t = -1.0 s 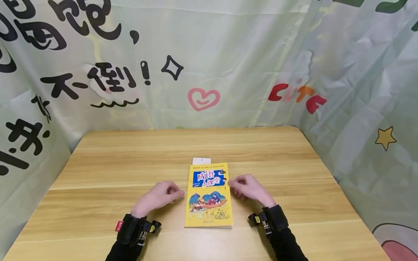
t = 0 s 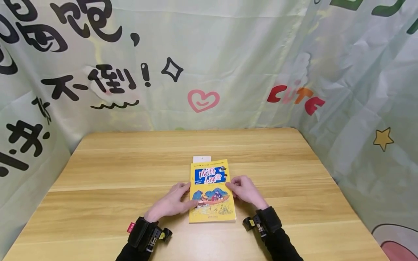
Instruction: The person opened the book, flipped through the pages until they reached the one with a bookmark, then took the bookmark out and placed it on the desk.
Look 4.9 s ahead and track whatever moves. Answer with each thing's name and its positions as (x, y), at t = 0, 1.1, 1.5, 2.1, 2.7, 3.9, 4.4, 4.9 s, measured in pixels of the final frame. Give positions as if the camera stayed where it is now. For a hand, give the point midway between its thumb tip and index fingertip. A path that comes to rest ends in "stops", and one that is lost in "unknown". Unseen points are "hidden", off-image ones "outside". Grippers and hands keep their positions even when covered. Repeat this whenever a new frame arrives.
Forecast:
yellow paperback book: (212, 191) (210, 191) (205, 190) (198, 189) (195, 187) stops
left hand: (198, 194) (195, 177) (190, 176) (177, 183) (207, 209) (202, 195) (184, 175) (177, 184)
right hand: (231, 188) (209, 180) (203, 188) (227, 197) (226, 202) (230, 182) unknown

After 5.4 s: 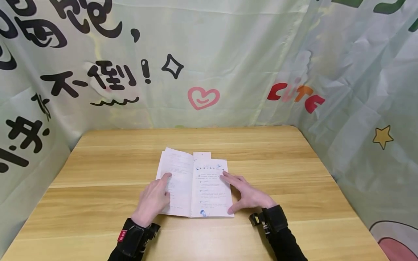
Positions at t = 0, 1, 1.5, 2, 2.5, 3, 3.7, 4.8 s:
left hand: (171, 184) (189, 191) (203, 205) (202, 204) (201, 196) (189, 175) (174, 179) (194, 194)

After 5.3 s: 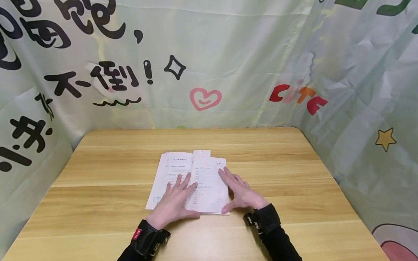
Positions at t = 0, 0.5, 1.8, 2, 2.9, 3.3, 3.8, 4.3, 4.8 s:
left hand: (202, 201) (201, 202) (181, 172) (182, 172) (178, 176) (173, 181) (195, 193) (201, 202) (200, 200)

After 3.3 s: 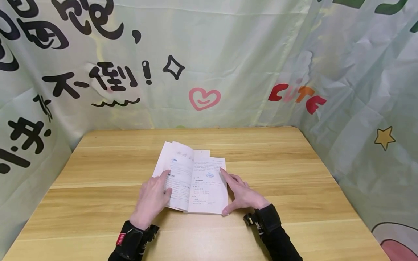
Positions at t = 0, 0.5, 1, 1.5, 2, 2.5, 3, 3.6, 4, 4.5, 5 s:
yellow paperback book: (191, 182) (190, 180) (189, 180) (189, 180) (190, 180) (190, 180) (189, 180) (182, 179) (182, 179) (190, 180) (194, 181)
left hand: (173, 181) (194, 193) (201, 202) (200, 201) (199, 199) (197, 196) (186, 175) (168, 172) (162, 176) (165, 183) (169, 186)

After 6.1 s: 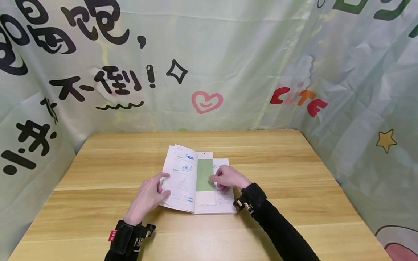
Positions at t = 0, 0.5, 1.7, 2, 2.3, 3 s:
yellow paperback book: (196, 183) (196, 183) (201, 182) (203, 182) (208, 182) (213, 180)
green and white bookmark: (206, 177) (205, 176) (246, 170) (247, 171) (246, 172) (243, 174)
left hand: (171, 185) (172, 185) (180, 181) (186, 181) (191, 182) (223, 189)
right hand: (216, 183) (216, 182) (257, 172) stops

